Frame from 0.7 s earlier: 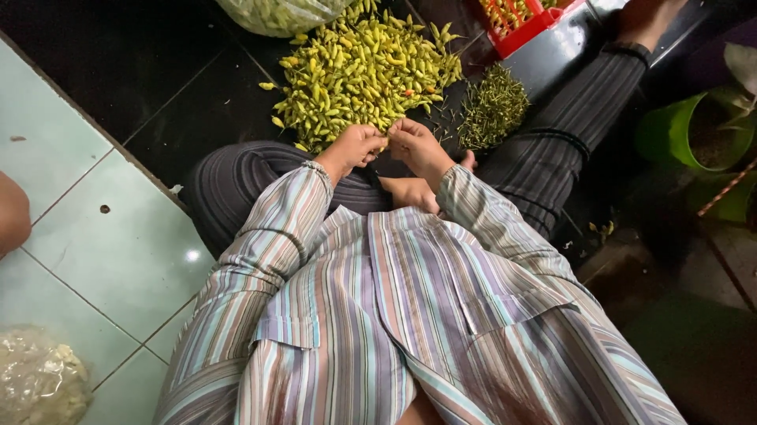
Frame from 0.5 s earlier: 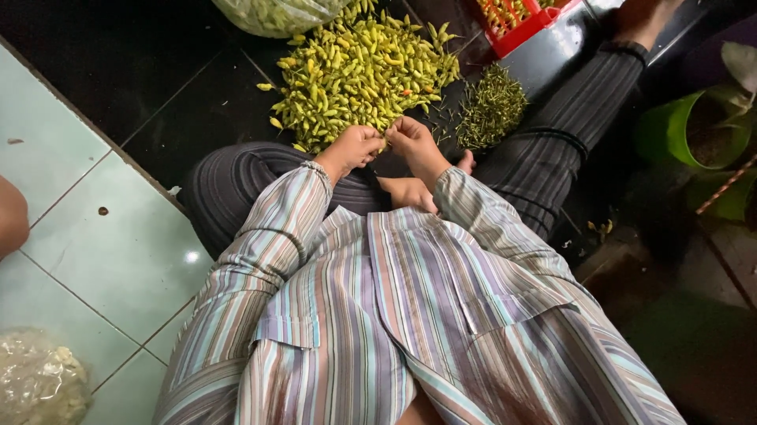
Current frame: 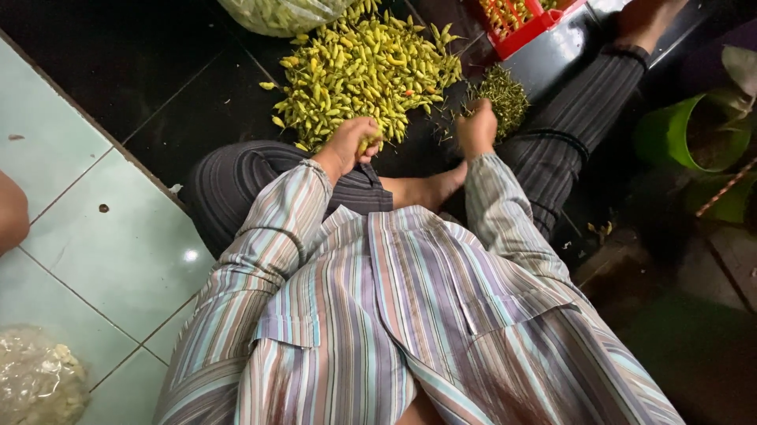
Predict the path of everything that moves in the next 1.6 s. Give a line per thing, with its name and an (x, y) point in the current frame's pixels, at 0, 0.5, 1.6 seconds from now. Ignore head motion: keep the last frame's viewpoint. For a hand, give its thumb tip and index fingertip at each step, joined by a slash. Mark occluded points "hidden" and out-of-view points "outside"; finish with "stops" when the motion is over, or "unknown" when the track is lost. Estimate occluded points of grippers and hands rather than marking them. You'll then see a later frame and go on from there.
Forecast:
left hand: (375, 127)/(375, 130) (343, 101)/(364, 122) (380, 124)/(378, 131)
right hand: (459, 116)/(470, 106) (395, 101)/(387, 89) (384, 136)/(386, 129)

